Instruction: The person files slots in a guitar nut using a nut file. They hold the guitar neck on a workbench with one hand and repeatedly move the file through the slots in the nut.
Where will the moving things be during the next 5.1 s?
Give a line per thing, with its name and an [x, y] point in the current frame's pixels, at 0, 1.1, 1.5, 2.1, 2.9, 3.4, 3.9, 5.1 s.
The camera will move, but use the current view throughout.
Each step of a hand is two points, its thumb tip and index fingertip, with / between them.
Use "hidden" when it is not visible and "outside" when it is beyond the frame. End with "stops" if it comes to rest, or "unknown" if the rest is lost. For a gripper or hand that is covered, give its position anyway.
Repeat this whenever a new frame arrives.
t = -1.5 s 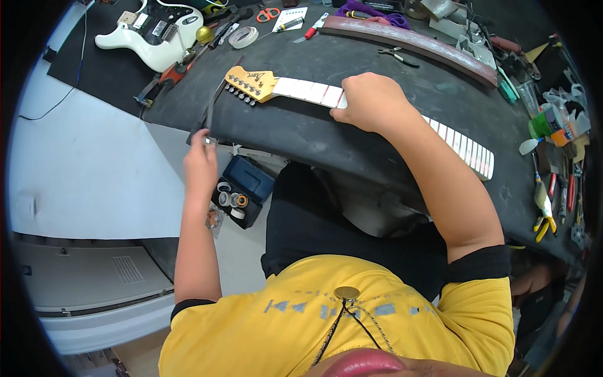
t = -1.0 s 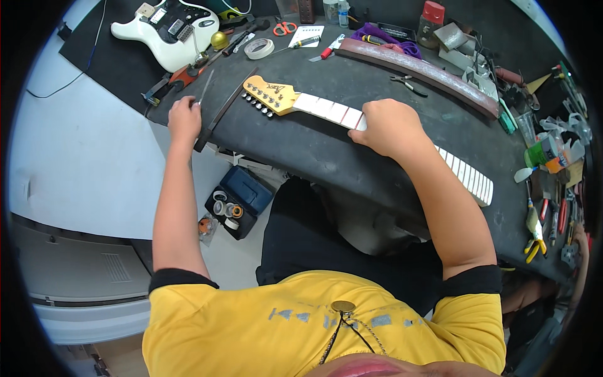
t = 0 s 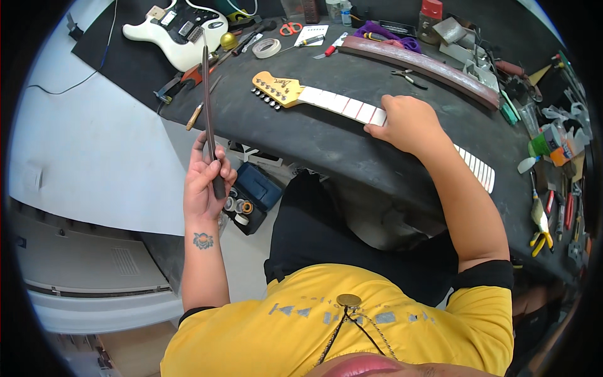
guitar neck with taped fretboard: [379, 117] [383, 123] stops
long metal file with black handle: [209, 121] [330, 107] [332, 117] [313, 126] [323, 130] [321, 136] [318, 142] [324, 118]
left hand: [216, 163]/[209, 132] [304, 139]/[314, 117] [303, 152]/[315, 129] [283, 183]/[292, 151] [297, 166]/[310, 139] [292, 172]/[306, 145] [292, 176]/[306, 149] [300, 154]/[312, 127]
right hand: [372, 129]/[391, 114] [349, 126]/[368, 120] [352, 128]/[370, 121] [349, 128]/[369, 123] [340, 126]/[363, 122] [341, 126]/[364, 122] stops

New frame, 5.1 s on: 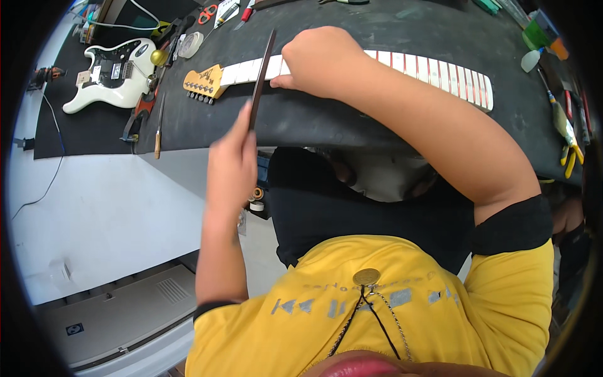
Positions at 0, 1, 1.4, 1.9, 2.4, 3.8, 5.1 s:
long metal file with black handle: [258, 90] [256, 88] [257, 124] [258, 128] [261, 134] [254, 139] [266, 128]
left hand: [251, 138]/[252, 105] [249, 135]/[249, 101] [250, 177]/[247, 144] [251, 178]/[250, 146] [252, 183]/[248, 150] [246, 193]/[242, 165] [259, 170]/[255, 141]
right hand: [278, 85]/[312, 68] [278, 85]/[309, 68] [278, 86]/[310, 69] [280, 87]/[313, 70] [281, 88]/[312, 73] [286, 84]/[320, 69] [293, 80]/[319, 65]

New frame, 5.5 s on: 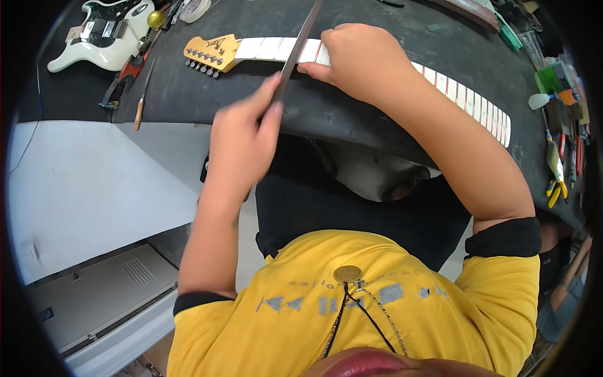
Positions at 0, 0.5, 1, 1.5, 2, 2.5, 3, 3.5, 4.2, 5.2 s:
long metal file with black handle: [289, 68] [293, 53] [295, 44] [302, 46] [271, 123] [282, 102] [284, 94] [288, 80] [272, 130] [276, 115]
left hand: [271, 112]/[271, 82] [276, 95]/[278, 64] [281, 89]/[282, 59] [288, 85]/[288, 56] [258, 182]/[256, 149] [271, 148]/[270, 113] [268, 141]/[270, 106] [273, 129]/[278, 93] [260, 183]/[263, 149] [264, 167]/[270, 131]

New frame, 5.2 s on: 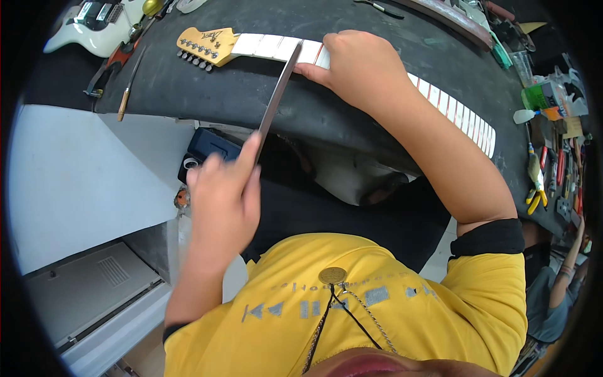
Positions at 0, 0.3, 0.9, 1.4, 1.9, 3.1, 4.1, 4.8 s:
long metal file with black handle: [269, 113] [282, 65] [289, 47] [283, 72] [257, 145] [292, 59] [231, 153] [255, 127]
left hand: [252, 166]/[262, 129] [272, 94]/[281, 64] [278, 78]/[286, 54] [268, 111]/[276, 76] [243, 206]/[246, 173] [274, 97]/[279, 71] [227, 209]/[222, 175] [242, 192]/[250, 154]
right hand: [299, 69]/[338, 62] [296, 68]/[336, 62] [295, 68]/[334, 59] [297, 69]/[336, 62] [298, 68]/[336, 59] [300, 67]/[339, 63] [314, 69]/[341, 56] [309, 79]/[343, 68]

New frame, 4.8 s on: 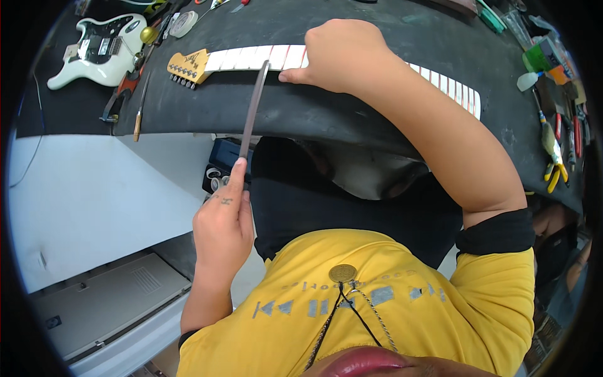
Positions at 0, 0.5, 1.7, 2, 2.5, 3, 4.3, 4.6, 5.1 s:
long metal file with black handle: [248, 132] [250, 119] [254, 93] [257, 101] [263, 82] [266, 70] [252, 136] [267, 57] [264, 52]
left hand: [243, 192]/[245, 157] [247, 174]/[248, 138] [241, 147]/[246, 108] [250, 159]/[248, 124] [249, 131]/[251, 98] [253, 112]/[255, 81] [241, 189]/[243, 153] [255, 98]/[257, 71] [249, 97]/[253, 66]
right hand: [294, 81]/[328, 64] [291, 78]/[327, 67] [290, 81]/[328, 72] [292, 80]/[336, 71] [292, 80]/[338, 73] [292, 77]/[336, 68] [294, 84]/[327, 73] [290, 80]/[329, 69] [289, 80]/[333, 69]

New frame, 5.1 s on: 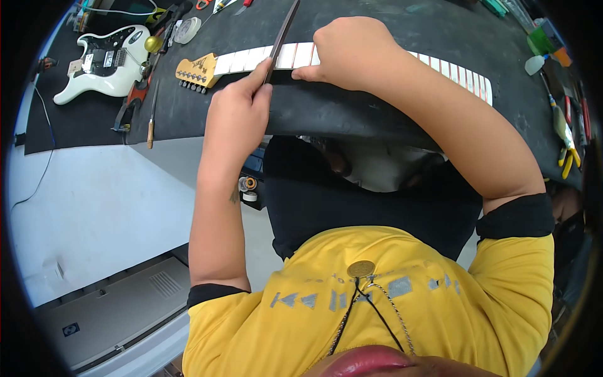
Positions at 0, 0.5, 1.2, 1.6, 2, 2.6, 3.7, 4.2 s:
long metal file with black handle: [275, 51] [274, 50] [272, 91] [257, 124] [269, 82] [278, 52] [277, 53] [274, 66]
left hand: [263, 96]/[265, 66] [262, 92]/[264, 64] [260, 149]/[261, 114] [255, 180]/[247, 152] [265, 115]/[264, 93] [271, 88]/[267, 67] [271, 86]/[271, 62] [270, 98]/[269, 75]
right hand: [303, 77]/[345, 64] [300, 77]/[343, 62] [306, 76]/[346, 64] [303, 70]/[335, 55] [294, 74]/[324, 57] stops

